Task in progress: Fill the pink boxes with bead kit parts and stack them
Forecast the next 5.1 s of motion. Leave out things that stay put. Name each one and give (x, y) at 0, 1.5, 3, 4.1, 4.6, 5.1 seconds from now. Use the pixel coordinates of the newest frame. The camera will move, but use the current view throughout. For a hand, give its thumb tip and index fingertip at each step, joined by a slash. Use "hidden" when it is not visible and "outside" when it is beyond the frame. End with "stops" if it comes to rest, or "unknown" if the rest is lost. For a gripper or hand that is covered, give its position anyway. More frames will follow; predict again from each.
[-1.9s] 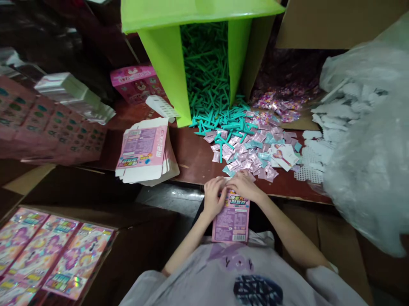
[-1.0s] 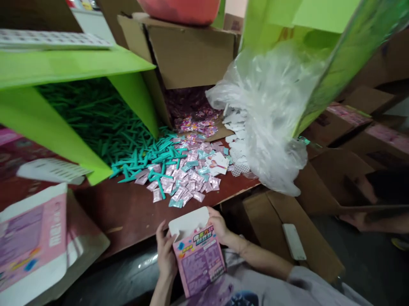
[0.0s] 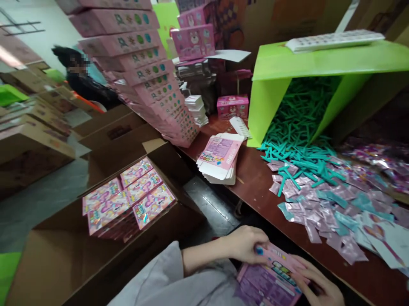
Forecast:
pink bead kit box: (270, 279) (206, 146) stops
pink bead kit box: (219, 154) (230, 164) (286, 232) (272, 275) (283, 273) (294, 271)
white picture instruction card: (382, 235) (382, 235) (382, 235) (382, 235) (386, 230) outside
left hand: (273, 273)/(268, 255) (216, 166)/(216, 164) (256, 205)/(257, 203) (270, 227)/(270, 235) unknown
right hand: (294, 281)/(294, 273) (232, 177)/(235, 174) (294, 233)/(294, 225) (316, 267)/(305, 269) (393, 250)/(375, 234) outside/(401, 249)

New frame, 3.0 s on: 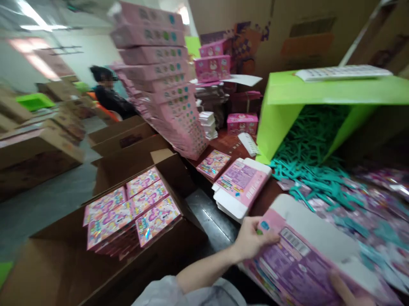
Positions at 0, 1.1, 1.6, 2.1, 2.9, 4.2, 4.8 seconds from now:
pink bead kit box: (307, 263) outside outside outside outside outside outside
white picture instruction card: outside outside outside outside (375, 291) (375, 291) hidden
teal plastic tool: hidden hidden hidden hidden (296, 197) (352, 274) hidden
left hand: (275, 229)/(273, 226) (287, 255)/(288, 266) unknown
right hand: (317, 266)/(314, 256) outside outside outside outside outside outside

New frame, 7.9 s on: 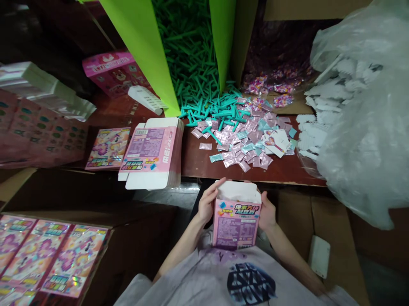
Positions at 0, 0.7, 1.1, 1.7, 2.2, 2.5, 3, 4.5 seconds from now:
pink bead kit box: (236, 221) (235, 218) (233, 223) (94, 150) (92, 144) stops
pink bead kit box: (149, 150) (149, 150) (149, 150) (150, 156) (178, 159) (204, 160) (216, 153) (231, 214)
left hand: (219, 190)/(224, 182) (226, 192)/(225, 181) (228, 209)/(230, 204) (88, 172)/(87, 163) (140, 159)/(163, 153) (175, 162)/(185, 164) (139, 147)/(141, 143) (223, 176)/(222, 179)
right hand: (261, 189)/(247, 182) (248, 193)/(246, 189) (249, 207)/(248, 204) (167, 158)/(177, 146) (206, 163)/(207, 155) (218, 165)/(222, 161) (227, 158)/(231, 151) (242, 180)/(243, 184)

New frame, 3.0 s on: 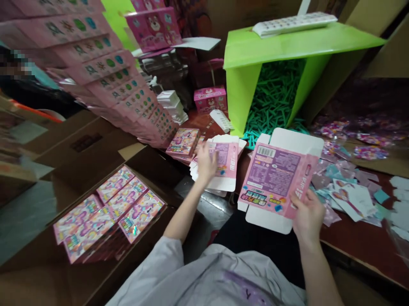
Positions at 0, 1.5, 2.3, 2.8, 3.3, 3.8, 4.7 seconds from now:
pink bead kit box: (280, 179) (274, 248) (272, 254) (280, 261) (281, 227) (285, 242) (285, 245)
white picture instruction card: (351, 198) (351, 198) (351, 198) (351, 198) (363, 201) hidden hidden
left hand: (218, 152)/(218, 149) (275, 204)/(271, 207) (273, 215)/(272, 220) (277, 232)/(279, 236) outside outside (273, 165)/(267, 157)
right hand: (289, 189)/(293, 183) (296, 219)/(296, 224) (294, 242)/(294, 235) (326, 232)/(319, 226) (376, 208)/(373, 211) (314, 224)/(307, 224) outside

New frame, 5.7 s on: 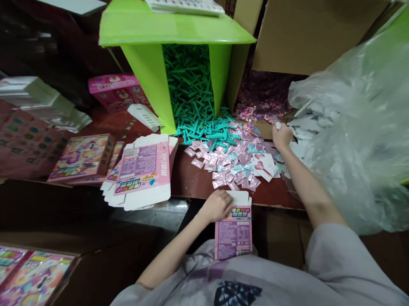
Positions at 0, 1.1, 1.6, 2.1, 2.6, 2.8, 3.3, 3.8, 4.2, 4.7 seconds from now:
pink bead kit box: (233, 228) (232, 232) (232, 232) (234, 232) (233, 235) (224, 241) (224, 239) (223, 244) (228, 250) (230, 235)
white plastic pegboard: (281, 129) (252, 184) (243, 193) (237, 198) hidden hidden hidden hidden hidden hidden
small bag of colorful beads: (272, 120) (222, 196) (221, 197) (225, 202) hidden hidden hidden hidden hidden hidden
left hand: (230, 207)/(231, 205) (217, 188)/(216, 183) (216, 188)/(214, 183) (224, 193)/(226, 190) (209, 213)/(217, 208) (215, 213)/(216, 198) (210, 217)/(216, 205) (216, 215)/(220, 215) (221, 222)/(223, 224) (198, 263)/(201, 244)
right hand: (275, 125)/(277, 129) (273, 170)/(252, 167) (247, 191)/(253, 184) (233, 203)/(236, 194) (256, 211)/(245, 202) (246, 212)/(237, 208) (243, 216)/(238, 206) (240, 215)/(237, 213) (245, 227)/(244, 229) (254, 234)/(244, 222)

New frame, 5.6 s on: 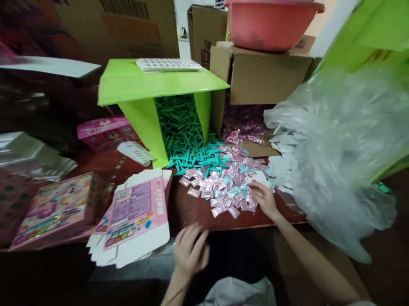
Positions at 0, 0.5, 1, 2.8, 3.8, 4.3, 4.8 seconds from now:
heap of colorful bead bags: (244, 134) (245, 136) (246, 138) (247, 144) (249, 147) stops
left hand: (207, 229)/(206, 216) (212, 199)/(199, 191) (212, 198)/(200, 190) (213, 193)/(200, 187) stops

